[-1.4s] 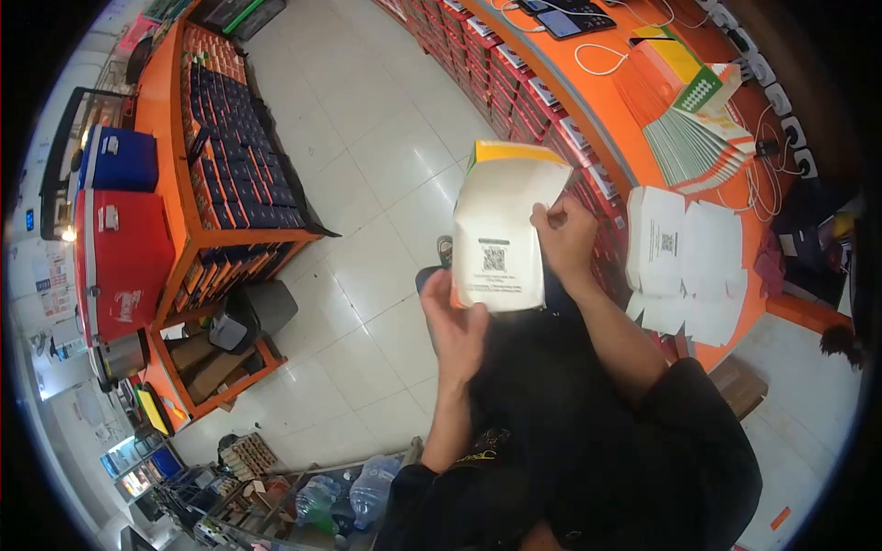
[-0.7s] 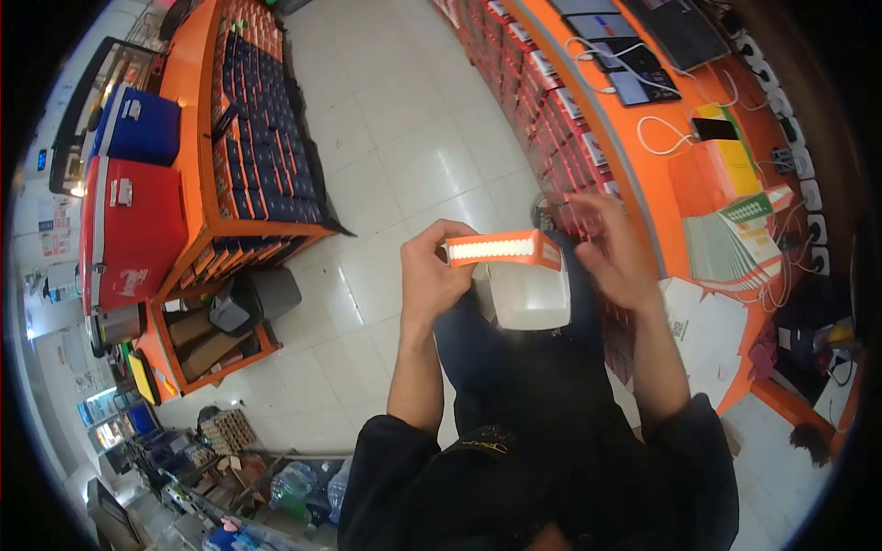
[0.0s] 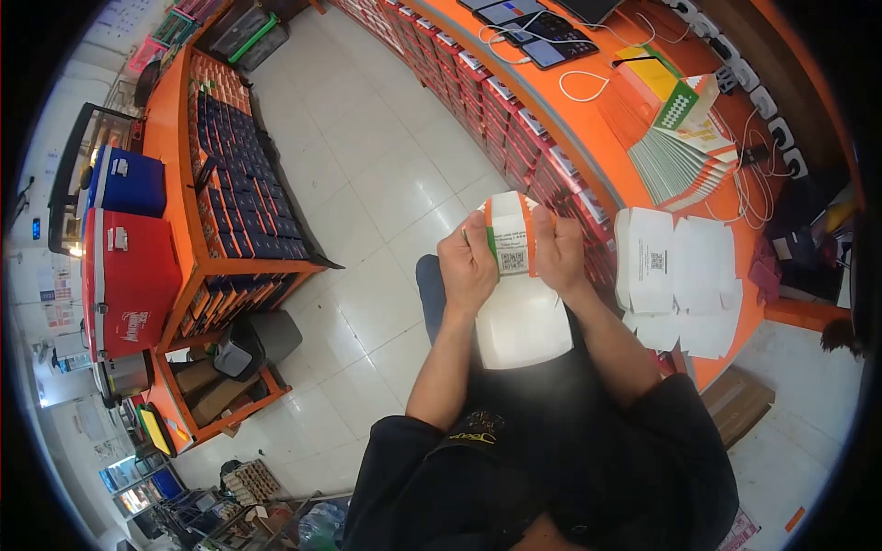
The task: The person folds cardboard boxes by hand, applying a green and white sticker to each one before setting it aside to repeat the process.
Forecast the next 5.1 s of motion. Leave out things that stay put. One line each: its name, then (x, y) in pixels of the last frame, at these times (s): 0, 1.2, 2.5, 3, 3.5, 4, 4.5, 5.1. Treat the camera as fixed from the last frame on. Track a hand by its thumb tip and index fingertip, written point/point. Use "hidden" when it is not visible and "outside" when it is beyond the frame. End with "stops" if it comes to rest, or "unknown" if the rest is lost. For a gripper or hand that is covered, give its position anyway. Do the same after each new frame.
printed cardboard food box: (521, 282) (534, 319) (689, 90) (694, 111) (695, 137) (687, 141) (678, 127) (674, 120)
left hand: (478, 213)/(500, 216) (525, 334)/(529, 326) (669, 111)/(668, 93) (675, 121)/(660, 97) (680, 165)/(702, 126) (675, 167)/(695, 124) (683, 123)/(684, 85) (678, 121)/(678, 84)
right hand: (535, 211)/(527, 236) (692, 103)/(694, 62) (716, 163)/(703, 132) (705, 158)/(701, 136) (682, 201)/(693, 165) (703, 121)/(707, 125) (688, 129)/(700, 123) (653, 142)/(693, 119)

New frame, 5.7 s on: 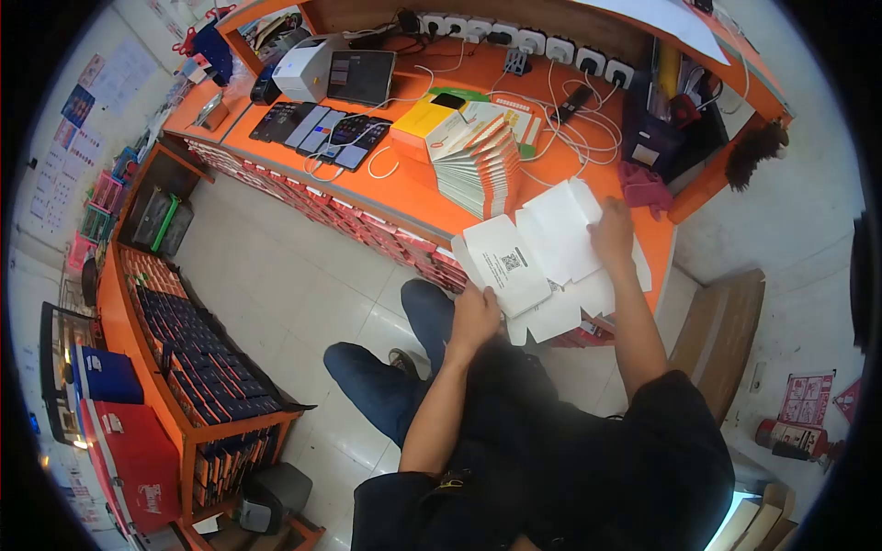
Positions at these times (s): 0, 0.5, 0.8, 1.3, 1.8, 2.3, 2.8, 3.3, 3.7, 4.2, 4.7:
printed cardboard food box: (537, 251) (540, 254) (529, 248) (526, 252) (336, 237) (282, 329) (304, 334) (313, 337) (313, 334) (309, 325) (309, 320)
left hand: (493, 287)/(485, 292) (493, 299)/(476, 306) (594, 250)/(577, 253) (570, 254)/(570, 254) (356, 288)/(355, 276) (304, 330)/(296, 333) (326, 334)/(317, 325) (333, 338)/(329, 329) (338, 338)/(332, 331) (347, 329)/(338, 320) (377, 339)/(372, 344)
right hand: (587, 216)/(603, 206) (598, 216)/(606, 208) (614, 228)/(615, 224) (598, 236)/(603, 216) (458, 260)/(457, 220) (326, 320)/(313, 304) (323, 321)/(319, 315) (334, 320)/(338, 320) (333, 328)/(334, 326) (338, 326)/(341, 321) (410, 331)/(409, 327)

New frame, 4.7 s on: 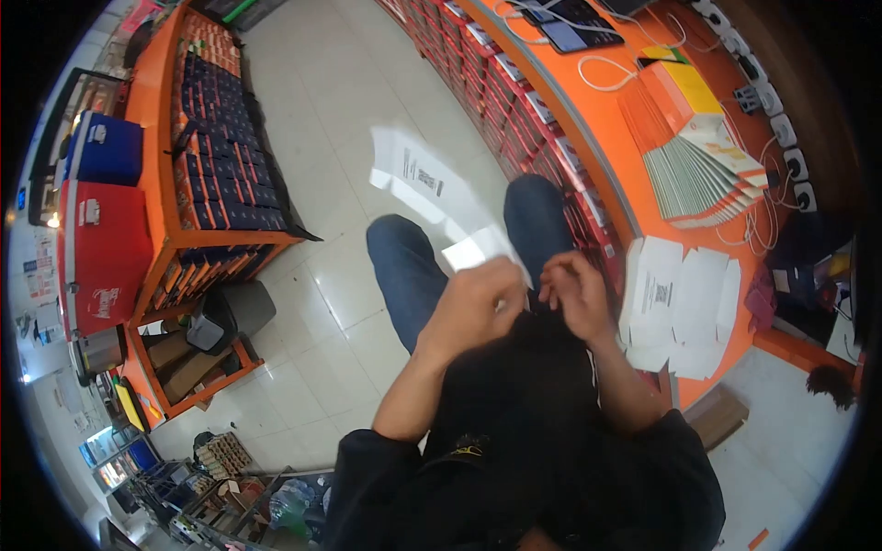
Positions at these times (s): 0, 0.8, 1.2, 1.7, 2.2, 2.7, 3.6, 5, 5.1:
printed cardboard food box: (452, 209) (487, 257) (488, 254) (491, 285) (508, 249) (502, 248) (506, 244) (516, 248) (514, 248)
left hand: (525, 288)/(514, 288) (525, 328)/(527, 328) (527, 328)/(528, 329) (529, 314)/(524, 316) (532, 341)/(535, 329) (534, 323)/(538, 322) (538, 321)/(541, 319) (544, 321)/(543, 322) (546, 320)/(546, 319)
right hand: (540, 282)/(540, 275) (551, 317)/(550, 316) (558, 305)/(551, 304) (554, 311)/(545, 315) (553, 308)/(552, 309) (550, 316)/(549, 316) (556, 315)/(559, 312) stops

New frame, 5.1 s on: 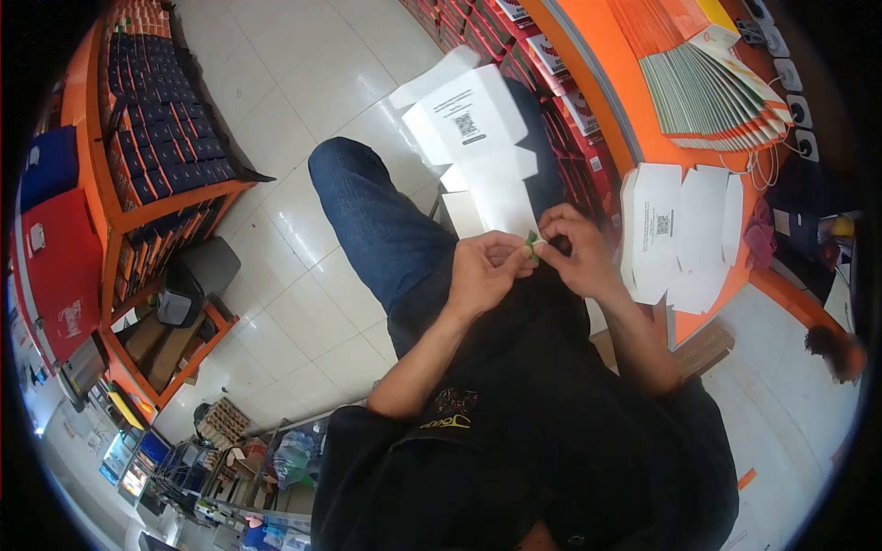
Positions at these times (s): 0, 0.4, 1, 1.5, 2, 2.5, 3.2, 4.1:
printed cardboard food box: (482, 163) (484, 162) (498, 158) (542, 156) (494, 171) (421, 140) (400, 227) (396, 219)
left hand: (528, 248)/(527, 246) (527, 245)/(527, 241) (541, 250)/(539, 247) (545, 235)/(533, 221) (504, 172)/(502, 171) (456, 142)/(460, 135) (446, 201)/(465, 175) (469, 199)/(462, 174)
right hand: (540, 245)/(546, 239) (536, 248)/(539, 245) (550, 249)/(550, 251) (539, 250)/(550, 251) (487, 262)/(523, 221) (496, 193)/(512, 159) (499, 170)/(496, 165) (500, 186)/(500, 176)

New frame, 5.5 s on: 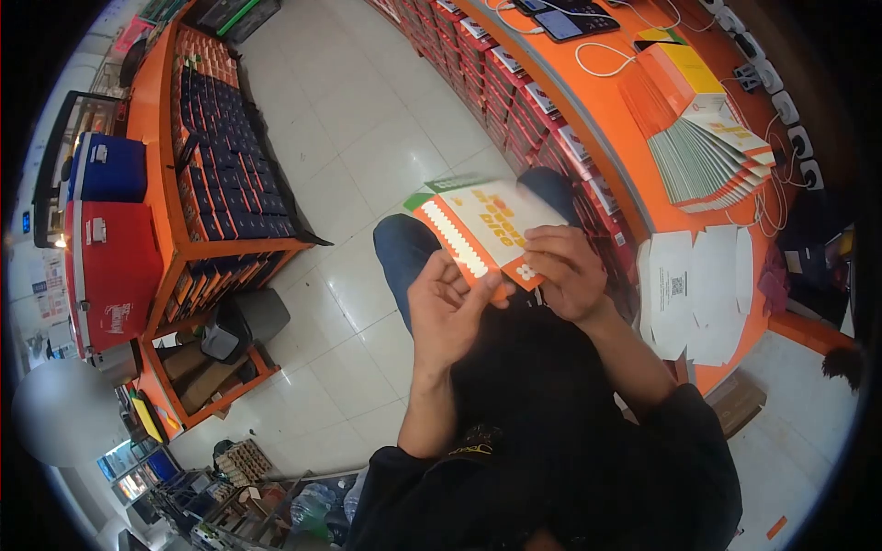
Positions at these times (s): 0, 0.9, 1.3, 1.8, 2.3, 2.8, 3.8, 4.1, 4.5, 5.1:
printed cardboard food box: (485, 231) (485, 267) (490, 274) (465, 254) (471, 265) (481, 249) (490, 278) (486, 285) (489, 280) (498, 266)
left hand: (491, 270)/(480, 247) (506, 269)/(496, 252) (504, 270)/(501, 252) (494, 263)/(491, 247) (517, 278)/(514, 258) (533, 316)/(524, 319) (539, 326)/(541, 325) (538, 323)/(539, 319) (541, 322)/(540, 319) (547, 310)/(538, 295)
right hand: (531, 262)/(529, 259) (521, 264)/(520, 252) (517, 264)/(516, 257) (514, 273)/(511, 259) (525, 264)/(538, 263) (555, 288)/(547, 275) (550, 316)/(553, 318) (547, 318)/(551, 319) (550, 319)/(550, 320) (537, 328)/(542, 325)

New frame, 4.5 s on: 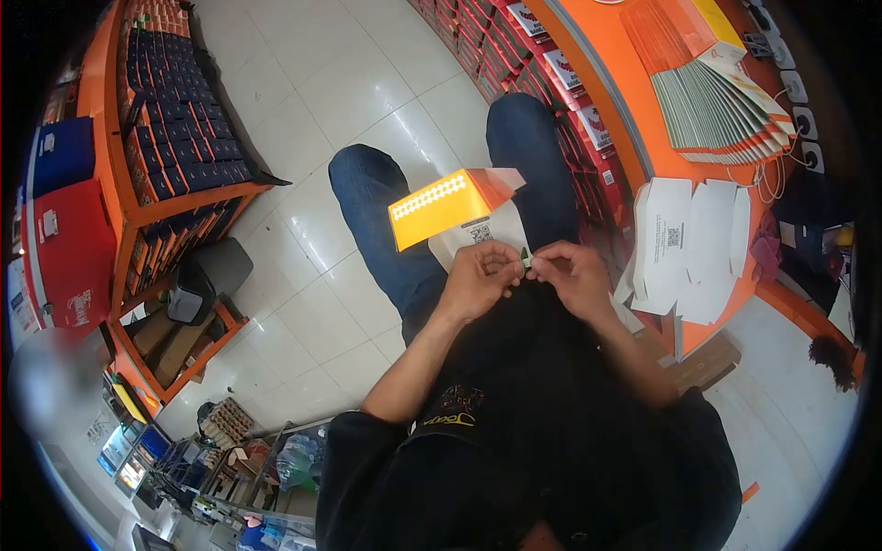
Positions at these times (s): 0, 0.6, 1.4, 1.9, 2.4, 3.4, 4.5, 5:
printed cardboard food box: (462, 218) (472, 202) (474, 223) (467, 210) (489, 215) (492, 234) (490, 243) (494, 241)
left hand: (522, 267)/(521, 263) (531, 254)/(519, 236) (512, 248)/(503, 232) (498, 216)/(499, 217) (527, 231)/(526, 228) stops
right hand: (533, 264)/(532, 265) (517, 273)/(523, 270) (529, 211)/(533, 211) (523, 206)/(527, 203) (537, 195)/(542, 193) (538, 218)/(537, 212) (532, 215)/(532, 214) (533, 223)/(534, 215)

